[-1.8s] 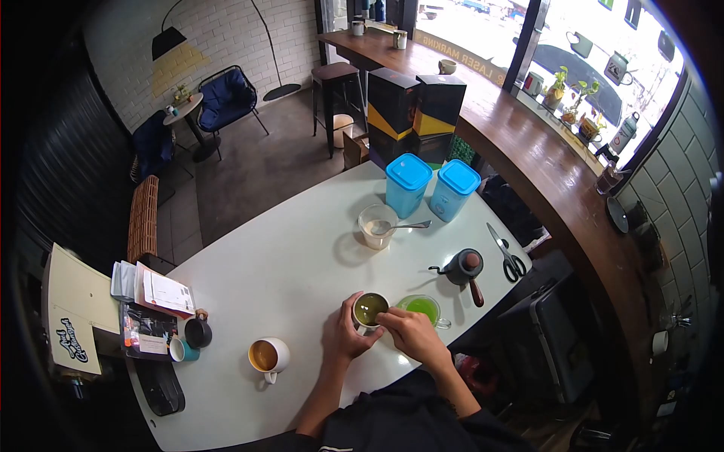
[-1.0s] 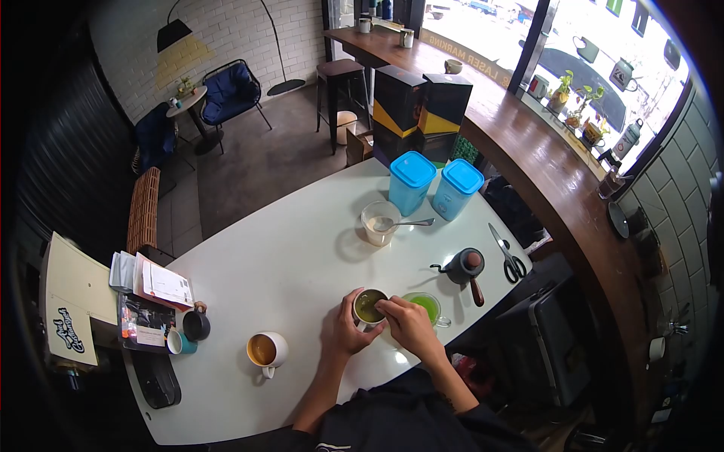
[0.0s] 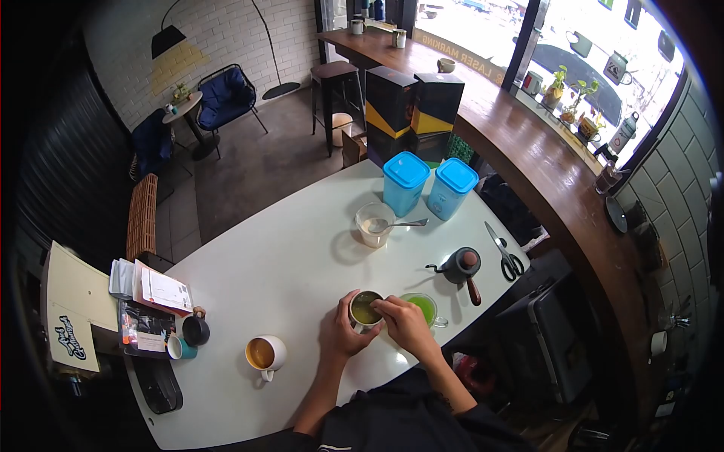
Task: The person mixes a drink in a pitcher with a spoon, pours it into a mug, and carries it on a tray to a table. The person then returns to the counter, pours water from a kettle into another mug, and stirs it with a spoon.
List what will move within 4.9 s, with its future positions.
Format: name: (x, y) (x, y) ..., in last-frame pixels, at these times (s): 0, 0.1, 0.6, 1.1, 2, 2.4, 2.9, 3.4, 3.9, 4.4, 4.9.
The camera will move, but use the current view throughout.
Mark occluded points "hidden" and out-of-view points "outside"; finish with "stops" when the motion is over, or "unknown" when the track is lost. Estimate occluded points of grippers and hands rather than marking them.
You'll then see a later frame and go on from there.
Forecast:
metal stirring spoon: (369, 304) (370, 310) (370, 307) (374, 301) (383, 297) (383, 298) (383, 298) (381, 298) (381, 300) (380, 301) (376, 306)

